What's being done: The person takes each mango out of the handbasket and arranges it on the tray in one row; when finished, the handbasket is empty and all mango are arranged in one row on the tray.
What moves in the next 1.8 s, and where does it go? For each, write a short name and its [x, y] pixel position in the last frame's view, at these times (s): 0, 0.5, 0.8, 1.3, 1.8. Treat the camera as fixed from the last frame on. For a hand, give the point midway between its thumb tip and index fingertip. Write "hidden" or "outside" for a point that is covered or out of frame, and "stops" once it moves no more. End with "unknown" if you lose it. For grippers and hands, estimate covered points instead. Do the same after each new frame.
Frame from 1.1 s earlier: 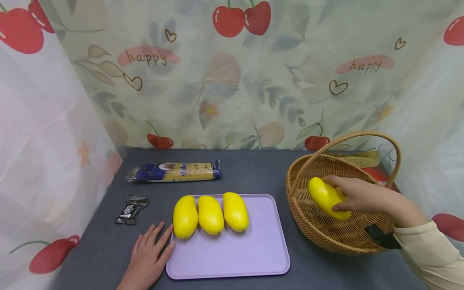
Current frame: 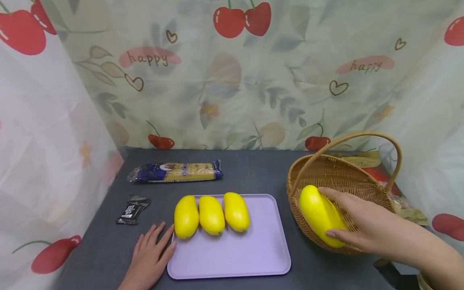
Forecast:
yellow mango: [323, 216] [279, 225] [267, 218] [262, 213] [259, 211]
right hand: [317, 209] [278, 219] [266, 213] [264, 206] [261, 210]

